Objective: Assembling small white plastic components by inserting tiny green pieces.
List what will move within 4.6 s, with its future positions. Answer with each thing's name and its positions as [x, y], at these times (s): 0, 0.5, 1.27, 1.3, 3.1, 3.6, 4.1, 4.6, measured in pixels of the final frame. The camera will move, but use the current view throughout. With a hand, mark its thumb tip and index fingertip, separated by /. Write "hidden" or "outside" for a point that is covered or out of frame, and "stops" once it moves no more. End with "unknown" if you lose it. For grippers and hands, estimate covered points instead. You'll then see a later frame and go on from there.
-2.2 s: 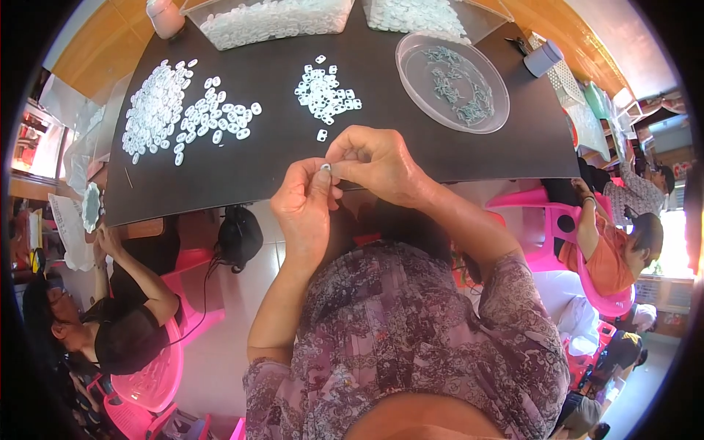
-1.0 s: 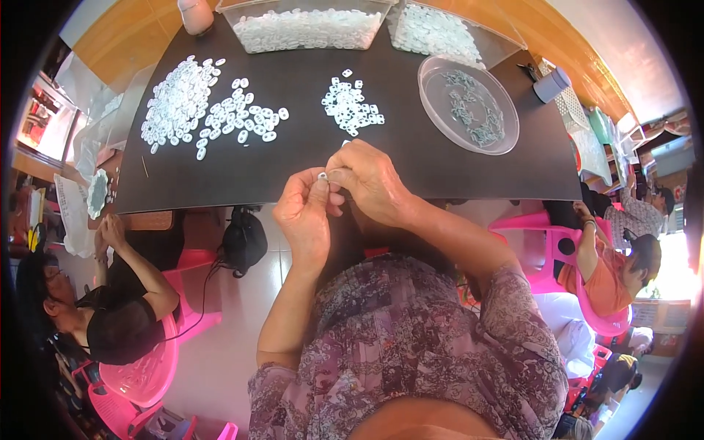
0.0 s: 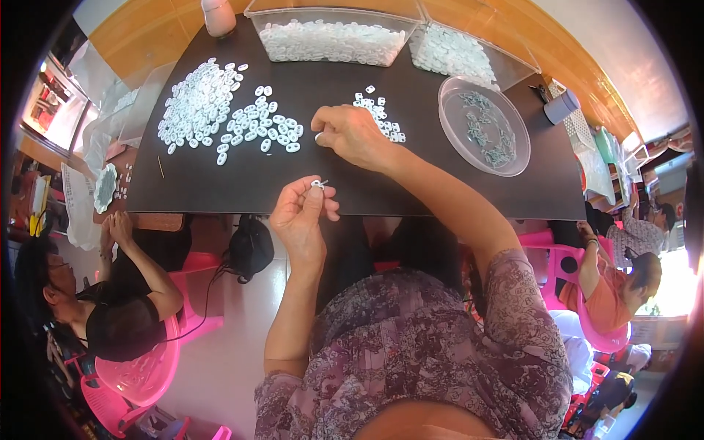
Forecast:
white plastic base piece: [316, 184] [325, 179] [343, 184] [343, 184] hidden [370, 193] stops
tiny green insert: [324, 183] [333, 177] [350, 180] [350, 181] hidden hidden hidden hidden
white oval plastic cover: [319, 136] [347, 179] [367, 180] [367, 181] [377, 187] stops
left hand: [316, 184]/[317, 179] [322, 180]/[325, 173] [343, 185]/[344, 180] [343, 185]/[344, 180] unknown
right hand: [321, 138]/[323, 131] [346, 167]/[344, 171] [372, 184]/[367, 174] [373, 184]/[368, 174] [380, 186]/[375, 179] [382, 187]/[375, 180] [379, 188]/[376, 184] [379, 190]/[377, 185]

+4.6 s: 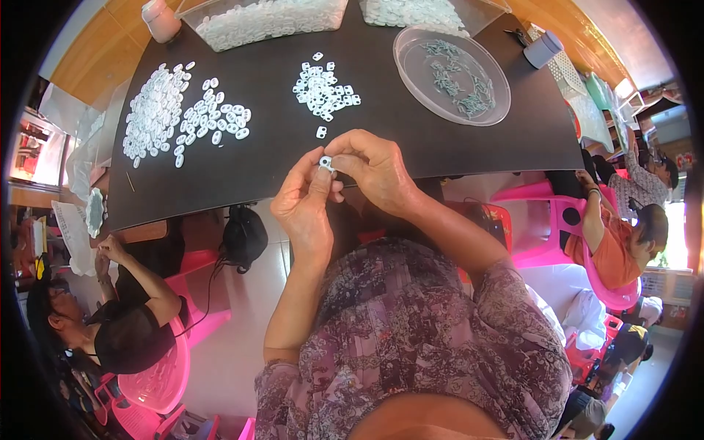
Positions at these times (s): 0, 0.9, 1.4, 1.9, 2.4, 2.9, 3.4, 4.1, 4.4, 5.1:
white plastic base piece: [321, 132] [321, 132] [321, 132] [321, 132] [321, 132] [321, 132] [323, 127] [326, 135] [331, 143] [345, 164]
left hand: [324, 167]/[320, 151] [323, 165]/[322, 152] [327, 175]/[327, 165] [327, 175]/[326, 162] [326, 179]/[327, 164] [311, 173]/[317, 163] [318, 135]/[314, 125] [322, 138]/[321, 130] [329, 151]/[327, 144] [346, 166]/[339, 165]
right hand: [336, 161]/[332, 156] [343, 176]/[336, 151] [343, 179]/[341, 156] [338, 178]/[340, 151] [335, 177]/[340, 159] [325, 172]/[334, 164] outside [433, 21]/[428, 21] [440, 83]/[435, 79] [433, 91]/[435, 92]

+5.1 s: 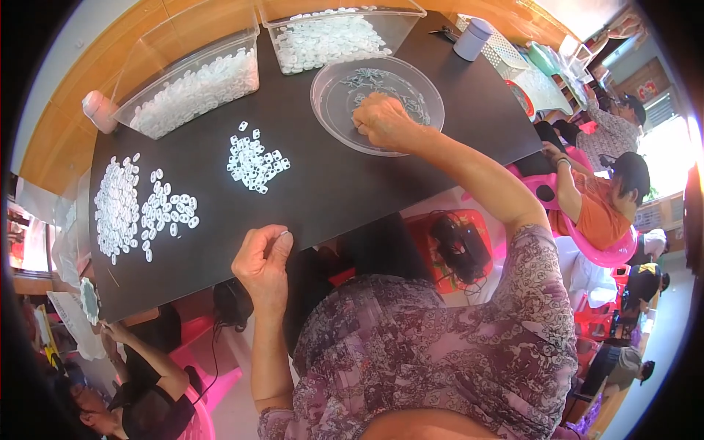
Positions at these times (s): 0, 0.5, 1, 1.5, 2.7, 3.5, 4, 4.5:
white plastic base piece: [285, 233] [282, 235] [279, 236] [277, 240] [261, 247] [199, 269] [209, 261] [229, 254]
tiny green insert: hidden hidden [289, 234] [286, 237] [270, 243] [208, 259] [219, 251] [237, 243]
white oval plastic cover: [194, 222] [194, 222] [194, 222] [194, 222] [194, 222] [193, 218] [218, 232] [233, 236]
left hand: [288, 233]/[283, 233] [279, 224]/[278, 220] [280, 234]/[282, 231] [280, 236]/[283, 234] [266, 246]/[266, 242] [203, 265]/[202, 259] [212, 259]/[210, 247] [232, 251]/[231, 242]
right hand: [362, 124]/[364, 124] [354, 133]/[355, 131] [295, 230]/[290, 226] [290, 236]/[289, 230] [275, 239]/[276, 235] [203, 217]/[203, 214] [223, 226]/[218, 225] [242, 228]/[237, 227]

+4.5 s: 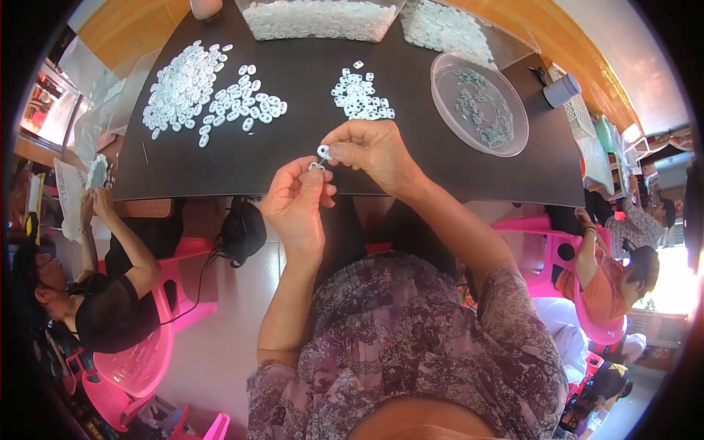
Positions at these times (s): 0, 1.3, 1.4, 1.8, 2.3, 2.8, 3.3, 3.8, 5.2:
white plastic base piece: [316, 166] [321, 167] [322, 167] [325, 166] [331, 165] [338, 172] [339, 178] [341, 182] outside
white oval plastic cover: [324, 152] [321, 161] [322, 161] [326, 163] [333, 162] [339, 168] [340, 174] [342, 178] outside
left hand: [314, 167]/[315, 158] [321, 166]/[318, 155] [322, 166]/[319, 154] [320, 165]/[318, 154] [327, 165]/[326, 155] [334, 174]/[331, 158] [329, 180]/[330, 167] [328, 185]/[331, 172] [333, 108]/[334, 103]
right hand: [335, 149]/[328, 147] [334, 160]/[328, 157] [334, 160]/[329, 157] [336, 169]/[328, 155] [342, 173]/[337, 153] [347, 181]/[348, 167] [346, 186]/[344, 167] [345, 188]/[347, 170] outside

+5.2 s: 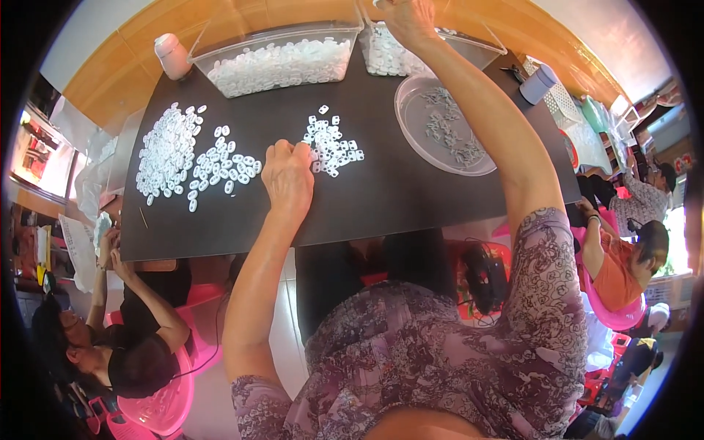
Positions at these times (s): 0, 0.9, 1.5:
white plastic base piece: [313, 155] [297, 184] [311, 208]
left hand: [306, 157]/[306, 152] [291, 182]/[291, 183] [305, 202]/[306, 199]
right hand: outside [430, 57]/[429, 50] [407, 107]/[400, 104]

